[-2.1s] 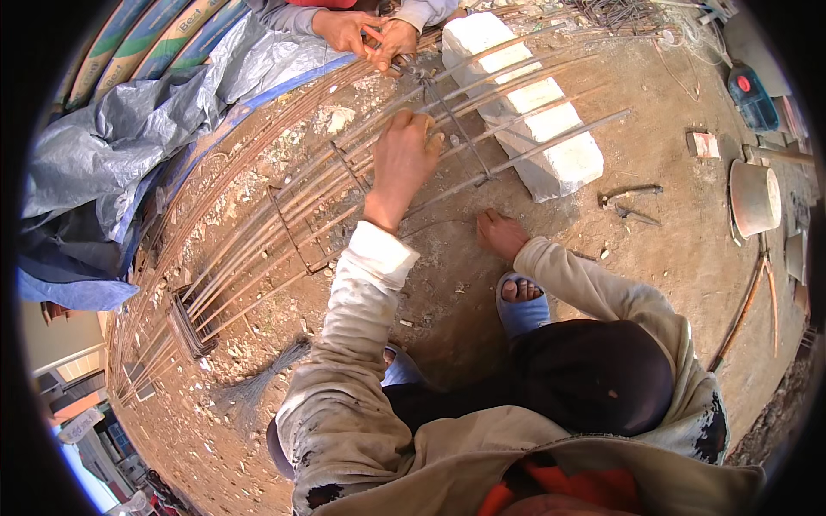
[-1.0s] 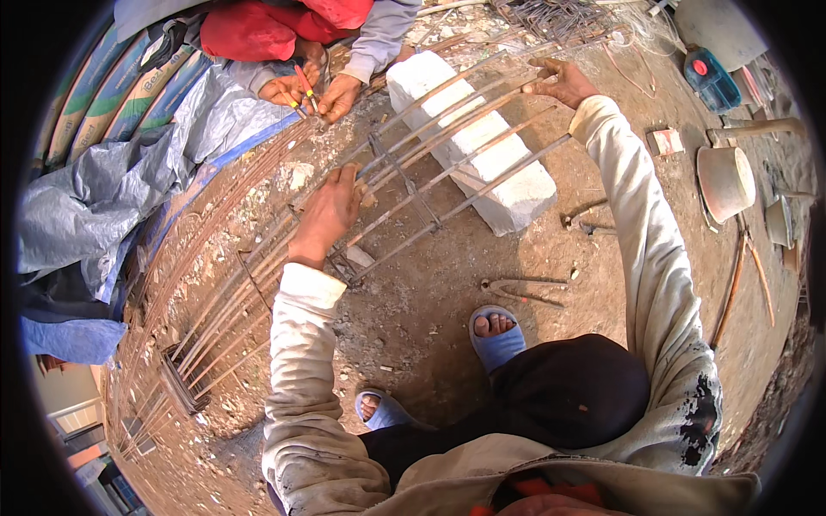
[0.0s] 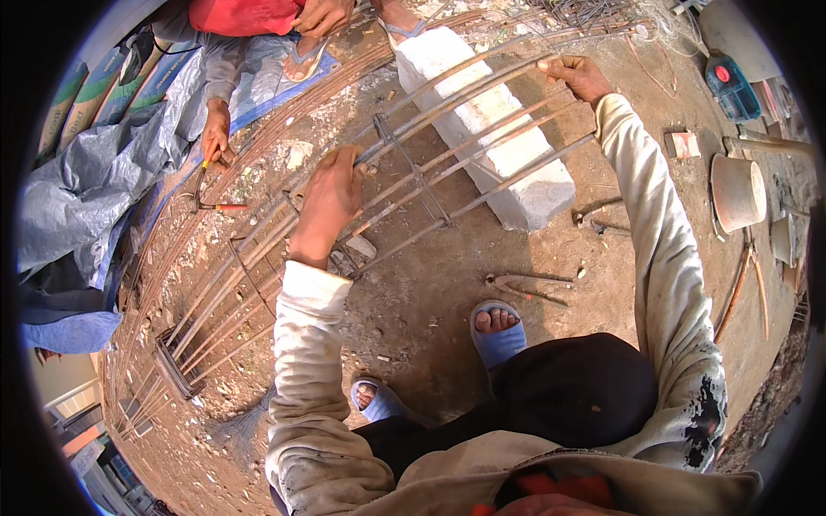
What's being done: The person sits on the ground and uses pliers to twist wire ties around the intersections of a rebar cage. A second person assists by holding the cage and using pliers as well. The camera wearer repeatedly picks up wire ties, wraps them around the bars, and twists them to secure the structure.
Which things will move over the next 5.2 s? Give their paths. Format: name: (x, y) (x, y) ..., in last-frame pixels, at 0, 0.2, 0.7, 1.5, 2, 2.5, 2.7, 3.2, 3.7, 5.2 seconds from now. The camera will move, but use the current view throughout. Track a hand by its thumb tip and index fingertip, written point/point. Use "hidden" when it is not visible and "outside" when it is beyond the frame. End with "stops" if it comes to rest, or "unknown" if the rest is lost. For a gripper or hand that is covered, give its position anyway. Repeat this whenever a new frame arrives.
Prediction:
thin tie wire strand: hidden hidden hidden (614, 104) (622, 100) (591, 176) (578, 159) (467, 160) (471, 165) (587, 147)
long steel rebar rod: (359, 160) (317, 204) stops
left hand: (362, 167)/(355, 146) (391, 188)/(384, 175) (411, 164)/(406, 168) (429, 194)/(421, 186) (434, 201)/(424, 193) (558, 226)/(556, 231) (550, 230)/(538, 243) (416, 162)/(405, 158) (422, 145)/(418, 146) (421, 130)/(427, 145)
right hand: (539, 68)/(554, 80) (561, 84)/(563, 86) (617, 66)/(610, 67) (630, 150)/(617, 142) (641, 162)/(628, 141) (586, 239)/(568, 201) (563, 191)/(548, 178) (492, 185)/(489, 175) (490, 175)/(482, 161) (456, 172)/(454, 153)

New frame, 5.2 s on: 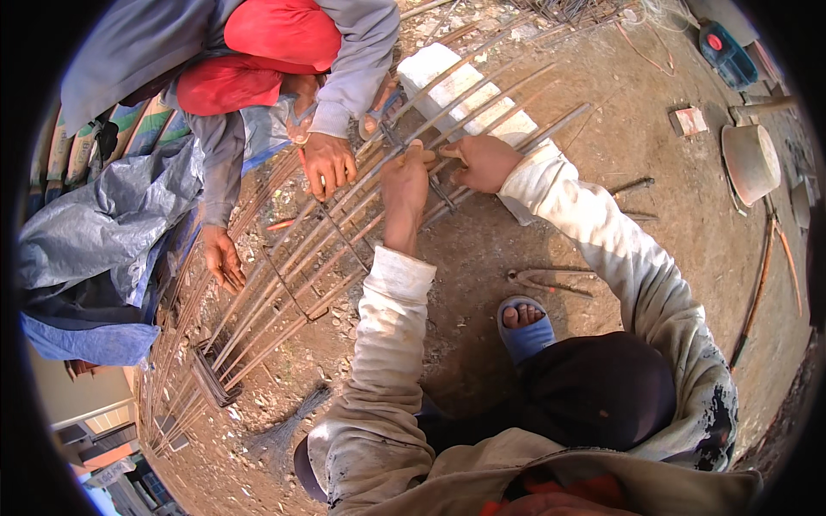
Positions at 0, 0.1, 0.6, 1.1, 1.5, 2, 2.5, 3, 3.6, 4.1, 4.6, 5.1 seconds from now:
thin tie wire strand: (577, 133) (581, 123) (595, 136) (603, 173) (598, 173) (592, 143) (605, 189) (605, 194) (608, 189) (595, 172) (581, 152) (599, 194)
left hand: (422, 142)/(430, 156) (428, 143)/(434, 154) (405, 156)/(418, 167) (418, 187)/(401, 185) (407, 171)/(409, 180) (409, 167)/(404, 170) (409, 168)/(394, 178) (411, 176)/(406, 178) (411, 163)/(413, 170) (407, 167)/(408, 167) (404, 159)/(402, 162) (404, 160)/(403, 160)
right hand: (459, 176)/(457, 160) (463, 178)/(459, 163) (453, 169)/(436, 155) (444, 166)/(436, 155) (433, 168)/(433, 158) (446, 172)/(437, 161) (430, 175)/(435, 161) (431, 177)/(437, 157) (430, 174)/(435, 166) (427, 178)/(434, 169) (428, 174)/(436, 167) (453, 177)/(455, 174)

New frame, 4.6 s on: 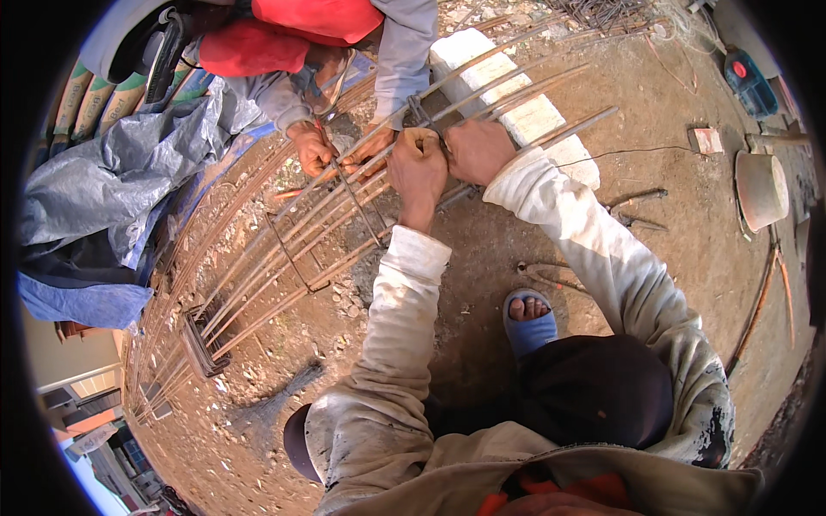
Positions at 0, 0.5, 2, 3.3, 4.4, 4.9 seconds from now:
rusty steel pincer pliers: (550, 273) (550, 273) (550, 273) (550, 273) (540, 156) (533, 157)
thin tie wire strand: (607, 154) (620, 197) (450, 142) (465, 179) (471, 155) (474, 152)
left hand: (430, 137)/(428, 139) (430, 137)/(430, 138) (452, 157)/(429, 137) (455, 141)/(442, 144) (465, 170)/(473, 159) (474, 168)/(483, 157)
right hand: (453, 154)/(461, 148) (478, 161)/(480, 158) (444, 122)/(444, 112) (473, 198)/(476, 195) (564, 178)/(567, 172) (545, 183)/(572, 187)

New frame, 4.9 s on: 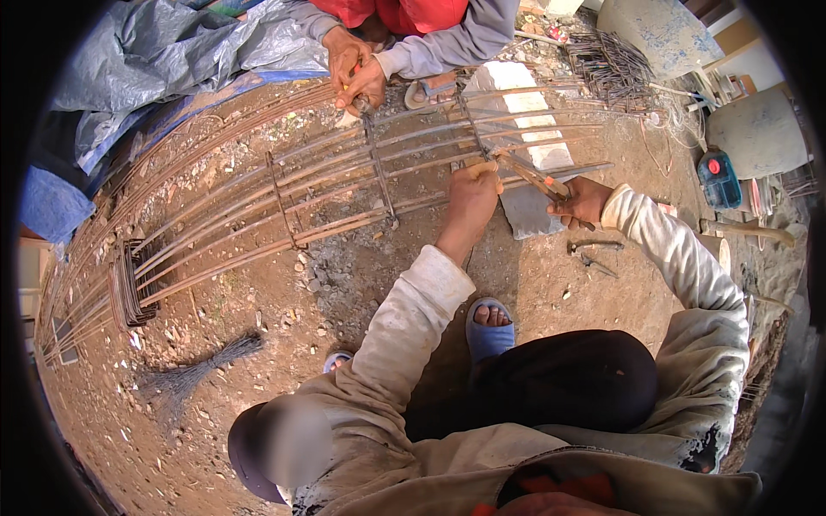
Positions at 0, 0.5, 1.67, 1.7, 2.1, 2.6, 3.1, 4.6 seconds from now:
rusty steel pincer pliers: (539, 182) (549, 229) hidden hidden (515, 285) stops
thin tie wire strand: (494, 163) (507, 185) (411, 201) (410, 200) (414, 174) (392, 175) (379, 187) (382, 181)
left hand: (492, 175)/(499, 169) (496, 189)/(493, 195) (402, 169)/(396, 178) (404, 168)/(399, 178) (402, 171)/(401, 171) (377, 177)/(380, 176) (371, 193)/(362, 191) (372, 173)/(373, 174)
right hand: (545, 205)/(562, 215) (554, 250)/(558, 264) (426, 216)/(422, 208) (426, 219)/(422, 211) (433, 202)/(436, 196) (421, 194)/(417, 177) (393, 187)/(404, 176) (409, 205)/(406, 202)

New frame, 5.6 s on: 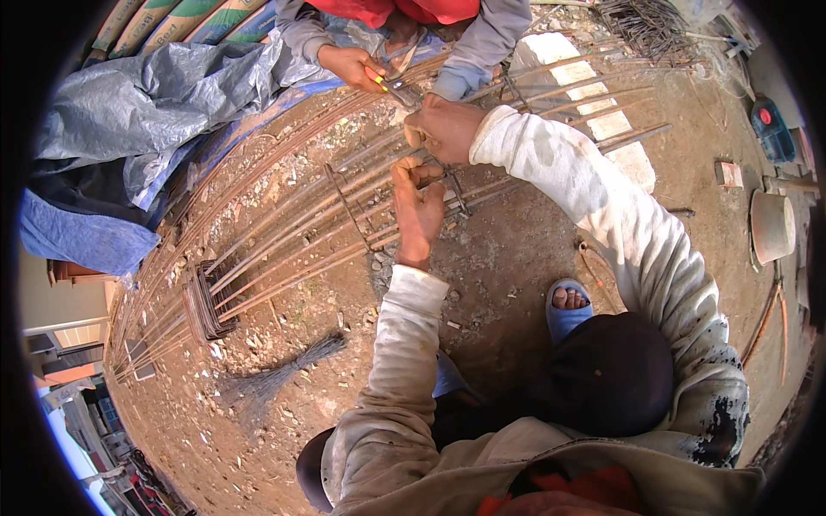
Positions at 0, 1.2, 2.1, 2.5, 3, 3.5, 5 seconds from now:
rusty steel pincer pliers: (595, 267) (606, 283) (518, 165) (525, 175) (556, 239) (450, 316) (450, 316)
thin tie wire strand: (423, 155) (449, 263) (482, 173) (491, 183) (502, 226) (452, 222) (362, 214)
left hand: (441, 182)/(439, 166) (451, 183)/(455, 183) (499, 180)/(495, 166) (500, 199)/(507, 186) (488, 228)/(492, 229) (437, 228)/(448, 218) (357, 230)/(347, 221)
right hand: (433, 148)/(420, 139) (596, 299)/(600, 284) (560, 171)/(567, 168) (551, 197)/(572, 181) (558, 245)/(569, 257) (457, 245)/(459, 223) (390, 222)/(382, 207)

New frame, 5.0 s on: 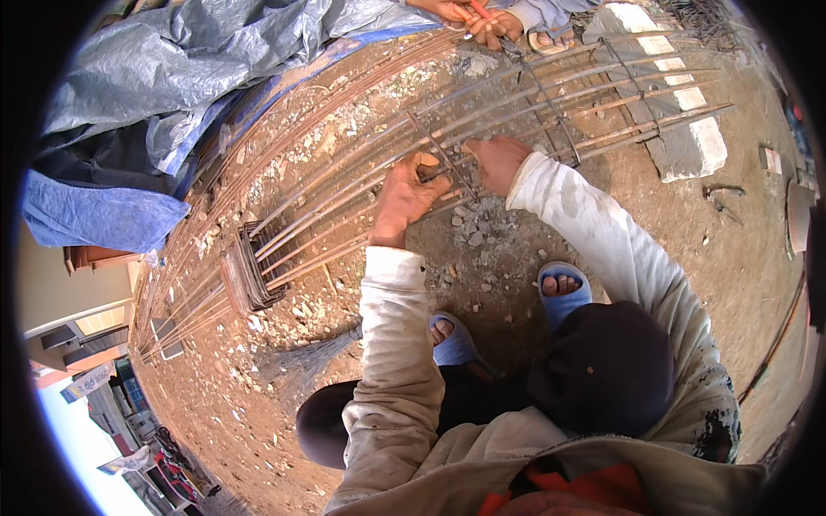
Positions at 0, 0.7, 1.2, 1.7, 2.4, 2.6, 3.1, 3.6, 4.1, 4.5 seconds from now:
rusty steel pincer pliers: (594, 267) (594, 267) (594, 267) (594, 267) (594, 267) (594, 267) (594, 267) (625, 247) (572, 163) (516, 147)
thin tie wire strand: (453, 161) (452, 164) (458, 165) (454, 165) (425, 160) (421, 157) (458, 169) (489, 171) (502, 160) (492, 163)
left hand: (446, 179)/(433, 169) (435, 159)/(445, 166) (433, 166)/(435, 163) (436, 162)/(437, 156) (449, 181)/(449, 167) (452, 176)/(440, 161) (447, 166)/(444, 163) (486, 167)/(478, 184) (497, 173)/(499, 158) (504, 172)/(505, 155)
right hand: (487, 170)/(475, 155) (484, 177)/(477, 169) (483, 179)/(488, 171) (472, 171)/(469, 175) (432, 166)/(415, 147) (427, 159)/(421, 140) (483, 171)/(475, 161) (614, 280)/(633, 260) (604, 180)/(595, 162) (565, 143)/(565, 136)

